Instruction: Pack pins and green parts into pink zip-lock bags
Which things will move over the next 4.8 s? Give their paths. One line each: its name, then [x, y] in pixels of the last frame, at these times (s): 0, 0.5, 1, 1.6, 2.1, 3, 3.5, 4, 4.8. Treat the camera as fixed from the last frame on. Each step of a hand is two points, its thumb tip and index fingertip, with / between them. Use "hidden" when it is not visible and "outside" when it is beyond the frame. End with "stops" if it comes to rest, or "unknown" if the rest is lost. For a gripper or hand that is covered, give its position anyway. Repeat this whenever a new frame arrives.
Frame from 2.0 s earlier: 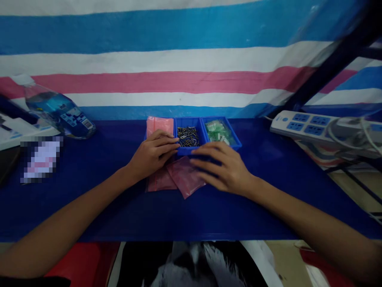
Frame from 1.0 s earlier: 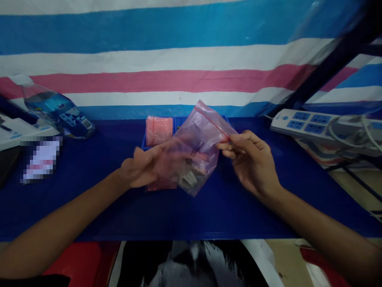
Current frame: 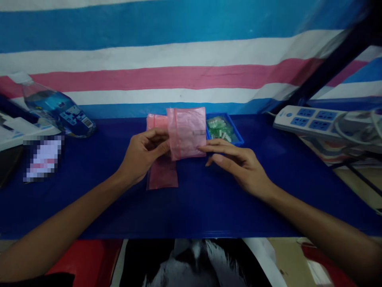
pink zip-lock bag with parts: [187, 133] [157, 118] [162, 127] stops
pink zip-lock bag with parts: [163, 173] [163, 173] [166, 177] [178, 176] [183, 177] [193, 126] [191, 131] [189, 139] [192, 158]
left hand: [174, 142]/[173, 136] [153, 125]/[145, 105] [162, 143]/[168, 139] [166, 146]/[169, 144] [177, 157]/[184, 143] [166, 142]/[163, 114] [169, 140]/[165, 124] [159, 155]/[144, 153] [182, 156]/[186, 155]
right hand: [215, 157]/[203, 151] [198, 190]/[182, 178] [188, 201]/[180, 189] [192, 194]/[185, 187] [201, 183]/[191, 177] [231, 142]/[238, 128] [221, 147]/[220, 145] [232, 155]/[228, 149] [209, 172]/[199, 164]

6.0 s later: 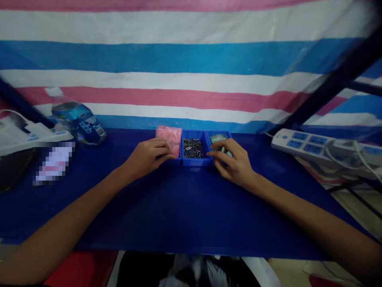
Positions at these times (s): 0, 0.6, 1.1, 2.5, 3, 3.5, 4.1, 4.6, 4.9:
left hand: [174, 157]/[173, 159] [181, 168]/[184, 166] [196, 182]/[202, 171] [198, 193]/[202, 188] stops
right hand: [215, 159]/[208, 155] [211, 186]/[203, 180] [213, 197]/[207, 165] [213, 205]/[193, 196] [215, 207]/[192, 201] [212, 208]/[192, 203] stops

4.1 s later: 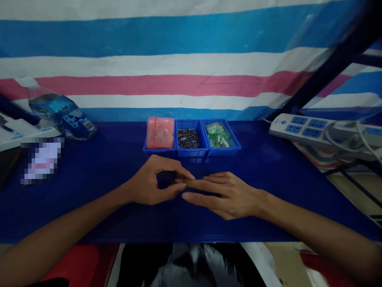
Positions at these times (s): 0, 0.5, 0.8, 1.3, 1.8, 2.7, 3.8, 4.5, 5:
left hand: [187, 186]/[195, 180] [187, 187]/[195, 180] [190, 187]/[196, 181] [189, 190]/[197, 182] [194, 189]/[194, 182] [193, 187]/[193, 179] [180, 156]/[185, 147] [171, 141]/[168, 129] [170, 150]/[144, 115]
right hand: [207, 198]/[184, 196] [207, 197]/[184, 197] [207, 198]/[184, 197] [206, 204]/[187, 199] [206, 197]/[183, 195] [206, 196]/[182, 194] [215, 155]/[205, 148] [180, 132]/[175, 118] [166, 142]/[166, 135]

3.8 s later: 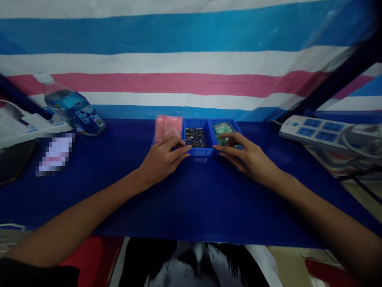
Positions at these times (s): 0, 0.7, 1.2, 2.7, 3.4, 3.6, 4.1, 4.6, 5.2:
stack of pink zip-lock bags: [168, 132] [171, 130] [165, 134] [166, 119] [175, 182] [176, 179] [192, 185] [196, 182] [198, 178]
left hand: [188, 155]/[194, 146] [179, 139]/[178, 127] [177, 148]/[153, 113] [163, 122]/[144, 97] [160, 182]/[165, 169] [163, 192]/[164, 174] [193, 212]/[199, 171] [198, 204]/[191, 169] [161, 176]/[155, 158]
right hand: [223, 155]/[213, 147] [189, 130]/[183, 116] [173, 140]/[173, 133] [172, 130]/[163, 106] [179, 220]/[162, 177] [177, 216]/[167, 171] [205, 218]/[200, 171] [214, 202]/[208, 168] [181, 206]/[161, 195]

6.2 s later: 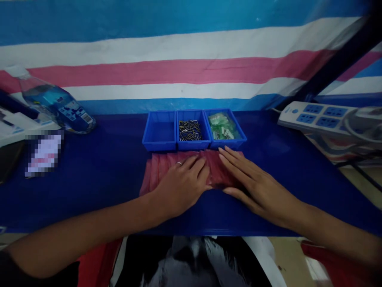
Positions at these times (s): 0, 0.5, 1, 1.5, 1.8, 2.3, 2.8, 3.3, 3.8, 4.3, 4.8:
stack of pink zip-lock bags: [191, 166] [193, 166] [198, 168] [197, 168] [199, 169] [200, 166] [198, 168] stops
handful of metal pins: [190, 131] [190, 131] [190, 131] [190, 131] [190, 131] [190, 131] [190, 131] [187, 129] [187, 129] [194, 132] [192, 161]
left hand: [212, 184]/[208, 167] [213, 180]/[217, 163] [190, 183]/[194, 170] [159, 187]/[157, 161] [150, 168]/[144, 151] [147, 165]/[147, 160] [165, 185]/[171, 167] [181, 142]/[183, 137] [181, 143]/[183, 134] [171, 141]/[176, 133] [173, 145]/[180, 138]
right hand: [224, 189]/[218, 158] [229, 183]/[220, 164] [227, 183]/[211, 169] [200, 185]/[187, 166] [167, 189]/[159, 168] [163, 186]/[153, 168] [217, 181]/[206, 158] [193, 138]/[187, 130] [193, 137]/[188, 138] [198, 144]/[190, 146] [195, 150]/[189, 162]

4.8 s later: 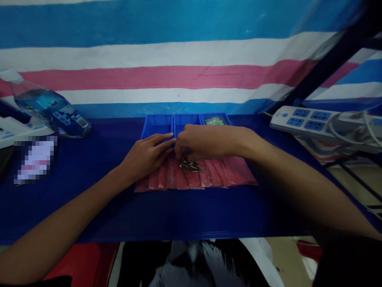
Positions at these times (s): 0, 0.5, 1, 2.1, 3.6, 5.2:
left hand: [170, 149]/[177, 142] [175, 148]/[180, 141] stops
right hand: [192, 154]/[186, 166] [189, 135]/[182, 137] [179, 141]/[182, 145] [185, 145]/[176, 149] [186, 129]/[184, 130] [177, 134]/[180, 132]

